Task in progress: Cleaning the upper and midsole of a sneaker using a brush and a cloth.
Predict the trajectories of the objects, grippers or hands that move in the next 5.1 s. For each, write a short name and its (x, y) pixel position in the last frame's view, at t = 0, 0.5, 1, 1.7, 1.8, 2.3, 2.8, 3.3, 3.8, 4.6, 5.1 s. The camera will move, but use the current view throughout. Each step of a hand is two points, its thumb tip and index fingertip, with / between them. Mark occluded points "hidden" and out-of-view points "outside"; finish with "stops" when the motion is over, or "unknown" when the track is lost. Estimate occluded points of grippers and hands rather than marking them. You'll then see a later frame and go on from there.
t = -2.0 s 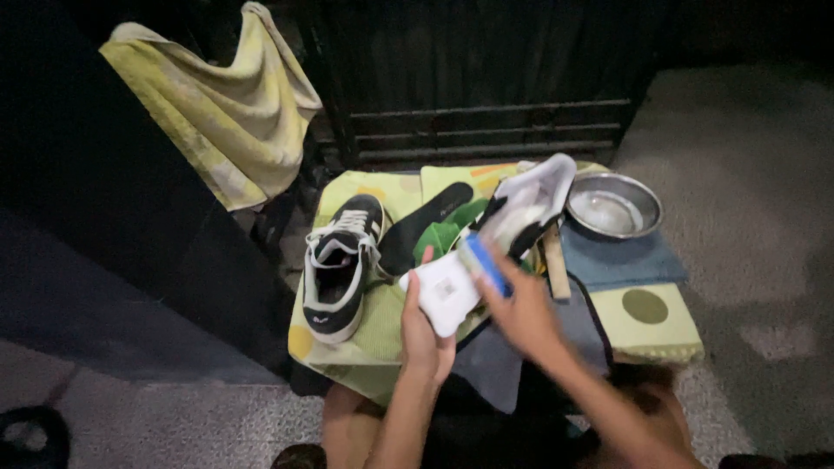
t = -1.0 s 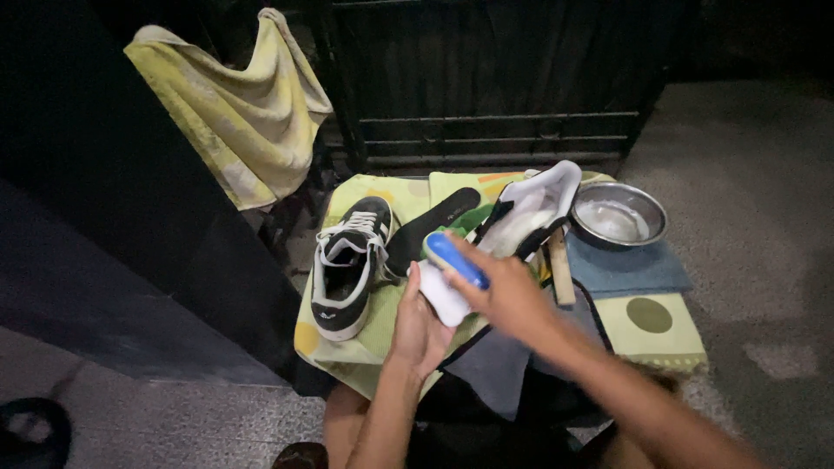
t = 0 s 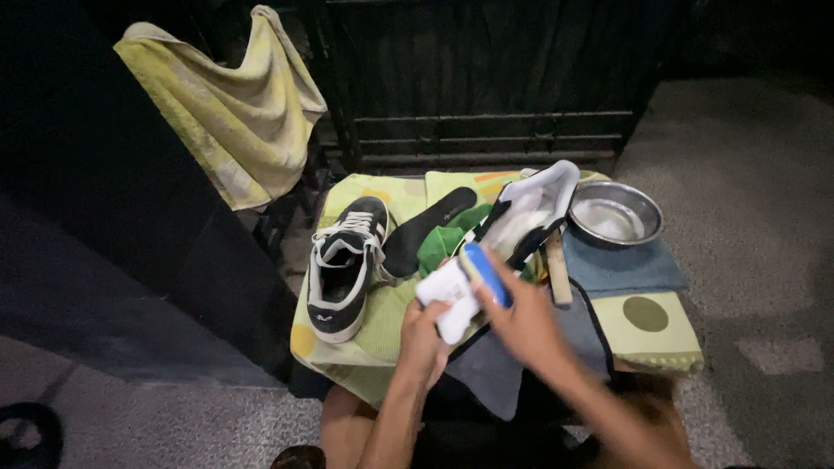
blue and yellow scrub brush: (485, 275) (500, 296) (482, 258) (428, 210) stops
green cloth: (448, 240) (448, 240) (448, 240) (448, 240) (413, 242) (470, 167) hidden (465, 305) (450, 318) (473, 287) hidden
left hand: (451, 303)/(444, 276) (431, 274)/(438, 253) (434, 286)/(440, 260) (444, 296)/(444, 285) (442, 295)/(447, 280) (439, 296)/(455, 282) (412, 272)/(432, 265) (404, 273)/(433, 255) (391, 281)/(445, 264) (410, 260)/(418, 247) (398, 257)/(450, 252)
right hand: (479, 289)/(485, 242) (486, 307)/(498, 264) (471, 287)/(489, 235) (415, 258)/(447, 235) (442, 245)/(444, 237) (516, 88)/(506, 88) (426, 286)/(440, 249) (453, 327)/(443, 307) (437, 327)/(438, 307) (447, 302)/(437, 293) (422, 290)/(416, 253)

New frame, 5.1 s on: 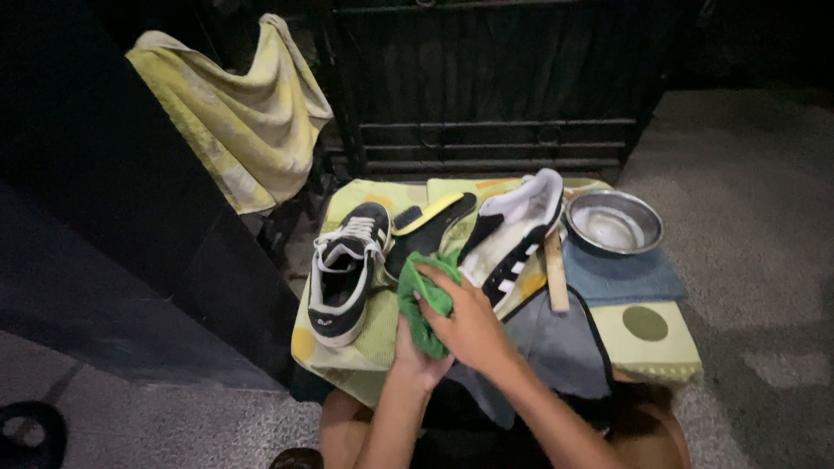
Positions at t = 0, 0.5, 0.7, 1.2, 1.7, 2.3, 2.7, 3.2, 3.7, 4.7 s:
unlaced black sneaker with white stripes: (502, 249) (501, 249) (525, 220) (504, 247) (508, 242) (502, 251) (507, 243) (504, 242) stops
green cloth: (430, 294) (455, 341) (485, 269) (460, 313) (464, 273) (447, 309) (443, 279) (490, 302) (476, 339) (462, 296)
left hand: (396, 264)/(448, 259) (388, 271)/(427, 257) (400, 269)/(431, 254) (392, 271)/(425, 260) (409, 269)/(451, 270) (403, 273)/(431, 261) (421, 283)/(446, 270) (410, 267)/(441, 258) (397, 270)/(446, 266) (387, 269)/(438, 265)
right hand: (420, 297)/(415, 261) (449, 360)/(447, 338) (476, 273)/(473, 237) (455, 328)/(436, 293) (452, 301)/(444, 272) (432, 318)/(431, 304) (431, 287)/(433, 276) (466, 286)/(473, 272) (440, 332)/(439, 321) (454, 303)/(454, 283)

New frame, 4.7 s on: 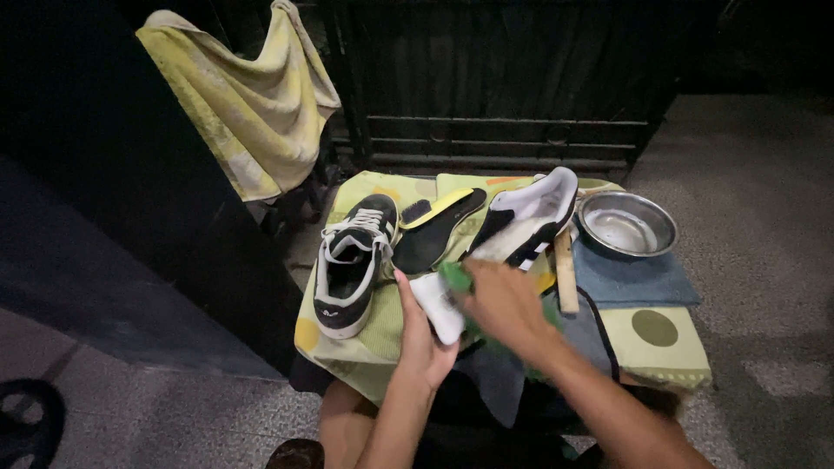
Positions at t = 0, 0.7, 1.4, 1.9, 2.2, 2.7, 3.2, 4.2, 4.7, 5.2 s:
green cloth: (472, 294) (499, 328) (459, 357) (487, 367) (530, 324) (523, 318) (522, 319) (463, 288) (474, 329) (485, 296)
left hand: (397, 264)/(448, 262) (404, 261)/(456, 263) (388, 278)/(442, 270) (390, 266)/(452, 268) (396, 260)/(447, 265) (408, 265)/(452, 274) (401, 275)/(453, 278) (423, 294)/(419, 269) (405, 262)/(452, 260) (426, 271)/(457, 264)
right hand: (463, 301)/(463, 280) (443, 318)/(451, 313) (422, 329)/(434, 331) (442, 350)/(442, 342) (461, 314)/(456, 289) (455, 304)/(444, 273) (452, 291)/(452, 272) (422, 321)/(418, 265) (437, 343)/(439, 329) (450, 324)/(439, 285)

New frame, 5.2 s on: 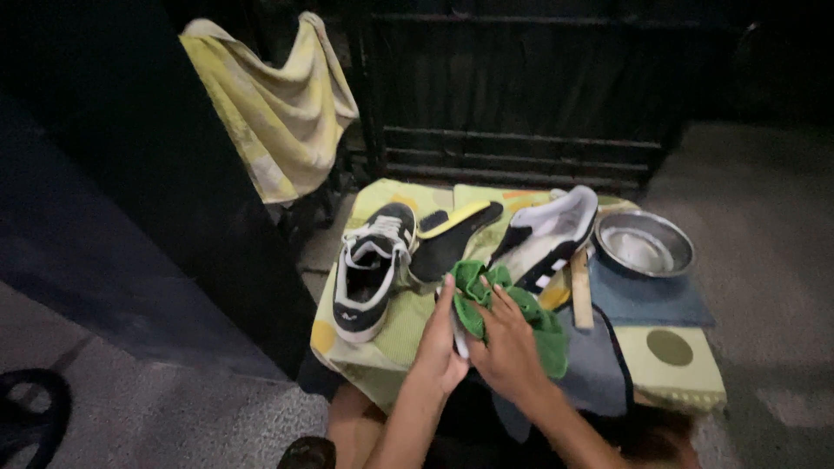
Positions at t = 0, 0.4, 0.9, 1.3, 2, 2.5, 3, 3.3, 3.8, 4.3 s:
unlaced black sneaker with white stripes: (537, 257) (543, 245) (536, 262) (539, 256) (529, 260) (534, 268) (521, 275) (536, 272) (536, 274) (530, 263)
green cloth: (506, 306) (515, 294) (503, 324) (500, 287) (574, 289) (555, 325) (625, 259) (507, 270) (555, 326) (572, 302)
left hand: (450, 278)/(478, 274) (432, 277)/(471, 272) (434, 271)/(471, 282) (432, 275)/(473, 279) (503, 271)/(514, 271) (525, 240)/(503, 271) (514, 249)/(484, 261) (528, 249)/(517, 238) (508, 249)/(491, 243) (507, 237)/(507, 233)
right hand: (469, 332)/(460, 293) (515, 305)/(511, 278) (479, 342)/(467, 326) (486, 305)/(496, 280) (605, 232)/(594, 230) (510, 270)/(530, 254) (635, 247)/(656, 251) (520, 303)/(512, 273) (558, 345)/(553, 327) (548, 319)/(596, 299)

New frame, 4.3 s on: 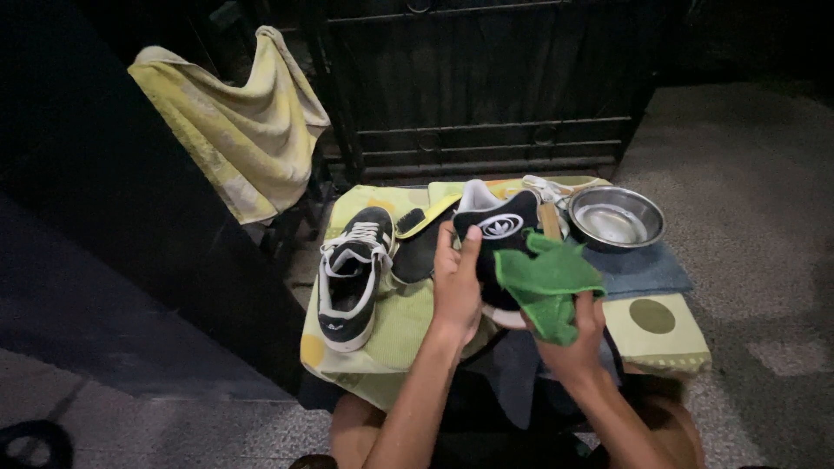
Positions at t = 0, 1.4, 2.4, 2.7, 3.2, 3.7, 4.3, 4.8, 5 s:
unlaced black sneaker with white stripes: (500, 250) (498, 266) (499, 280) (487, 277) (492, 283) (488, 247) (498, 273) (510, 265) (510, 270)
green cloth: (547, 283) (507, 272) (532, 263) (517, 270) (519, 249) (498, 291) (550, 306) (506, 327) (502, 333)
left hand: (474, 228)/(474, 224) (481, 230)/(493, 240) (468, 237)/(491, 235) (460, 245)/(476, 239) (470, 239)/(491, 239) (472, 252)/(485, 253) (486, 241)/(500, 229) (501, 238)/(487, 247) (499, 236)/(485, 242)
right hand: (526, 303)/(569, 277) (508, 321)/(497, 290) (537, 283)/(540, 289) (511, 320)/(505, 275) (519, 283)/(518, 249) (482, 337)/(464, 304) (579, 316)/(576, 316) (520, 359)/(522, 337) (521, 364)/(516, 336)

